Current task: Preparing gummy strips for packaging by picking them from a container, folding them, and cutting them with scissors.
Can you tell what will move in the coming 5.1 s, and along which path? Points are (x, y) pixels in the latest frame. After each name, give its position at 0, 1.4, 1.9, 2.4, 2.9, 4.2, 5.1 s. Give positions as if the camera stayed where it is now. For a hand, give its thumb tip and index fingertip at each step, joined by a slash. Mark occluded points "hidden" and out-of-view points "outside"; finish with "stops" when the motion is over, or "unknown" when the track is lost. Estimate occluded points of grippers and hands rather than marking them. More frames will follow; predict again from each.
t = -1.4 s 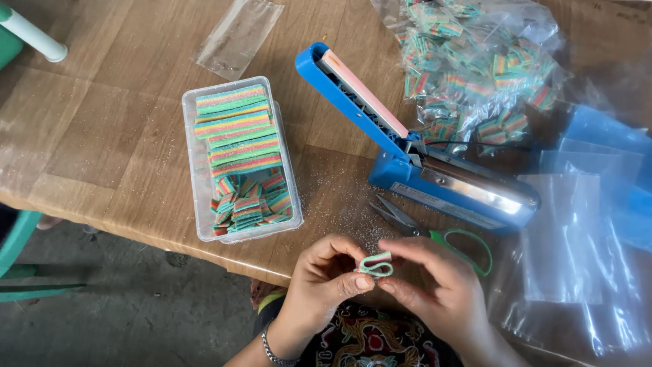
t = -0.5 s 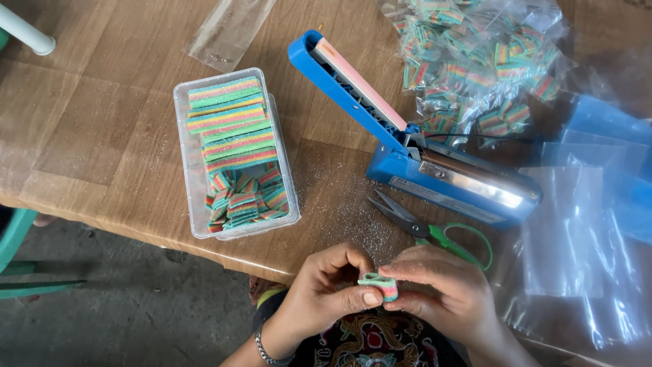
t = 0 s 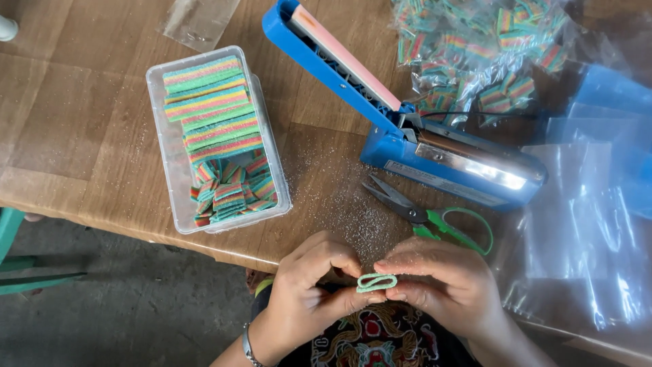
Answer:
rainbow gummy strip: (377, 282) (431, 144) (412, 148) (408, 149) (411, 150) (410, 148) (402, 140)
left hand: (380, 294)/(358, 280) (412, 142)/(419, 126) (402, 162)/(401, 133) (401, 156)/(397, 132) (400, 167)/(394, 139) (401, 160)/(401, 137) (398, 150)/(400, 128)
right hand: (386, 296)/(380, 266) (440, 153)/(438, 123) (427, 153)/(419, 132) (425, 164)/(438, 149) (427, 165)/(435, 135) (427, 155)/(420, 123) (455, 164)/(458, 108)

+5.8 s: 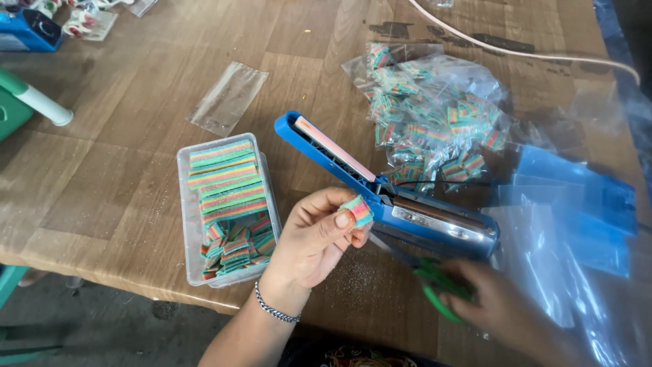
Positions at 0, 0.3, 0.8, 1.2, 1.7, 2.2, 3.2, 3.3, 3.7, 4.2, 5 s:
green-handled scissors: (426, 273) (474, 289) (447, 318) (438, 306) (448, 283) (450, 263) (472, 308) (474, 316) (464, 312) (453, 307) (453, 302)
rainbow gummy strip: (357, 212) (365, 207) (375, 220) (384, 238) (379, 231) (399, 280) (373, 245) (376, 241) (383, 249) (384, 254) (384, 261)
left hand: (346, 219)/(357, 205) (354, 212)/(364, 201) (365, 226)/(374, 212) (378, 244)/(382, 233) (376, 242)/(374, 229) (396, 278)/(394, 272) (369, 258)/(370, 242) (371, 251)/(378, 236) (376, 257)/(386, 245) (378, 261)/(378, 256) (378, 265)/(385, 261)
right hand: (446, 302)/(433, 281) (498, 324)/(456, 311) (450, 316)/(436, 342) (456, 328)/(426, 344) (475, 318)/(435, 318) (411, 294)/(409, 268) (470, 317)/(457, 328) (496, 346)/(466, 345) (492, 333)/(459, 345) (469, 331)/(444, 335) (447, 331)/(458, 329)

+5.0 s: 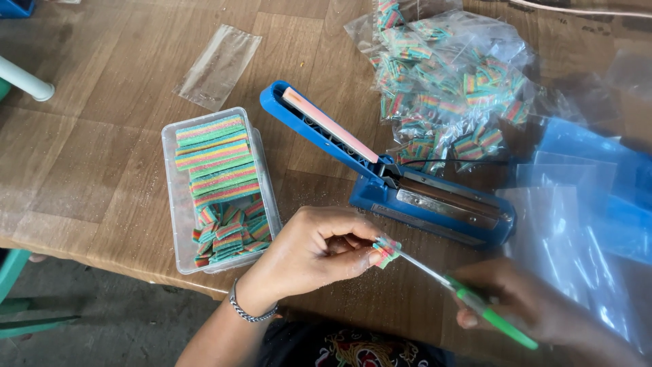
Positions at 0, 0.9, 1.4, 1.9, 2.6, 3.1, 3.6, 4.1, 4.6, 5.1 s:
green-handled scissors: (461, 292) (447, 270) (401, 269) (391, 271) (380, 270) (388, 261) stops
rainbow gummy strip: (385, 252) (224, 231) hidden hidden hidden hidden hidden hidden hidden hidden
rainbow gummy strip: hidden hidden hidden hidden (265, 189) (369, 231) stops
left hand: (379, 256)/(386, 252) (219, 230)/(222, 232) (198, 197)/(213, 200) (217, 191)/(219, 201) (254, 204)/(254, 207) (360, 245)/(361, 231) (359, 268)/(366, 252) (366, 250)/(357, 240) (369, 254)/(366, 229) (367, 252)/(370, 217)
right hand: (453, 321)/(464, 318) (446, 305)/(446, 288) (412, 294)/(427, 280) (413, 288)/(418, 255) (406, 282)/(405, 260) (380, 238)/(375, 232) (379, 246)/(375, 238) (379, 253)/(375, 235) (374, 260)/(374, 240) (373, 255)/(376, 241)

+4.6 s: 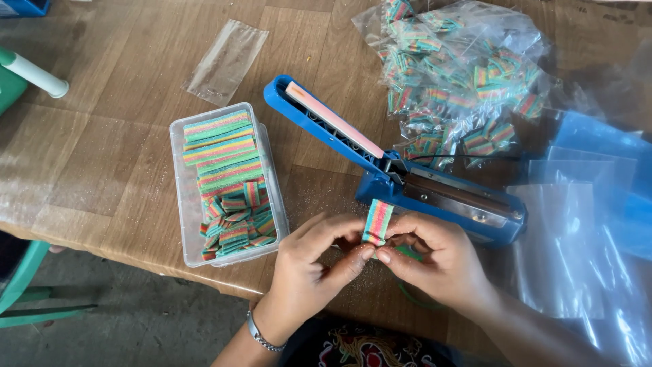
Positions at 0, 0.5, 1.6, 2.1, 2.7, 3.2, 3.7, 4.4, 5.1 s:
green-handled scissors: (404, 255) (404, 255) (404, 255) (404, 255) (404, 255) (404, 255) (404, 255) (404, 255) (390, 260)
rainbow gummy strip: (377, 223) (375, 226) (375, 252) (378, 265) (378, 264) (378, 264) (377, 266) (334, 247) (335, 236)
left hand: (372, 250)/(369, 226) (370, 248)/(373, 214) (374, 267)/(362, 250) (376, 272)/(361, 258) (372, 280)/(371, 253) (369, 272)/(368, 252) (374, 275)/(370, 254) (330, 255)/(332, 245) (323, 244)/(335, 238)
right hand: (379, 257)/(379, 237) (377, 252)/(380, 237) (387, 269)/(381, 228) (387, 277)/(383, 254) (385, 273)/(385, 254) (385, 276)/(382, 255) (386, 276)/(381, 255) (405, 303)/(407, 264) (428, 286)/(424, 249)

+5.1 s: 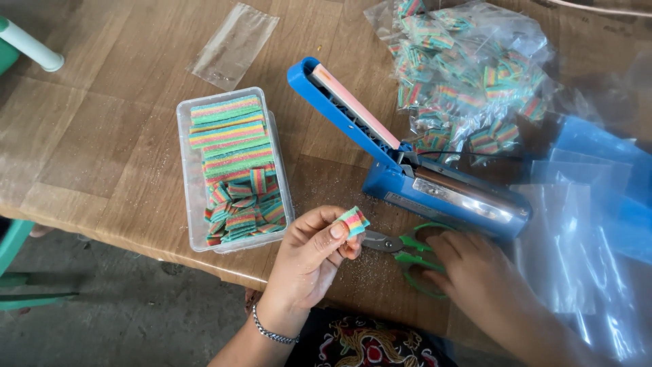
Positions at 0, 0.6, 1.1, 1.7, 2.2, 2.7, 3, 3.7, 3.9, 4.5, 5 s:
green-handled scissors: (403, 249) (451, 306) (426, 312) (436, 295) (459, 239) (461, 244) (464, 216) (470, 319) (481, 321) (465, 308) (462, 302)
rainbow gummy strip: (352, 222) (350, 207) (368, 228) (367, 232) (395, 250) (409, 263) (410, 240) (376, 254) (388, 263) (381, 266) (372, 275)
left hand: (341, 229)/(352, 225) (342, 215)/(350, 211) (360, 234)/(365, 226) (361, 237)/(365, 231) (391, 256)/(388, 246) (409, 274)/(400, 262) (409, 264)/(403, 236) (376, 259)/(381, 248) (387, 264)/(392, 256) (366, 263)/(379, 256) (359, 270)/(365, 266)
right hand: (430, 277)/(429, 241) (522, 350)/(444, 339) (479, 346)/(423, 344) (452, 321)/(441, 329) (420, 273)/(421, 233) (421, 268)/(419, 264) (424, 246)/(421, 229) (484, 366)/(458, 306) (477, 320)/(474, 346) (466, 349)/(468, 333) (465, 333)/(478, 334)

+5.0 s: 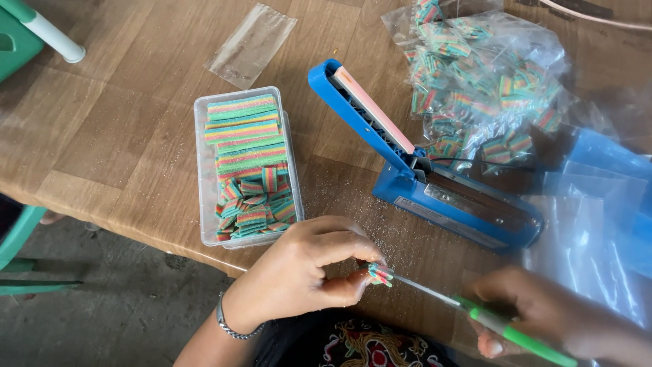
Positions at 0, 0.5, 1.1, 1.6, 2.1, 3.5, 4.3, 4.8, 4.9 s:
green-handled scissors: (469, 307) (470, 309) (461, 269) (421, 253) (404, 255) (433, 265) stops
rainbow gummy strip: (381, 274) (388, 277) (219, 170) hidden hidden hidden hidden hidden hidden
left hand: (368, 269)/(375, 265) (377, 273)/(383, 269) (212, 170)/(209, 166) (224, 175)/(228, 164) (248, 167)/(249, 174) (425, 250)/(424, 237) (425, 255)/(417, 246) (425, 254)/(419, 248) (422, 257)/(423, 249)
right hand: (469, 338)/(483, 341) (473, 350)/(489, 340) (451, 298)/(460, 283) (419, 281)/(445, 271) (420, 279)/(422, 241) (459, 240)/(425, 265) (428, 247)/(417, 246) (435, 244)/(423, 237) (436, 245)/(425, 235)

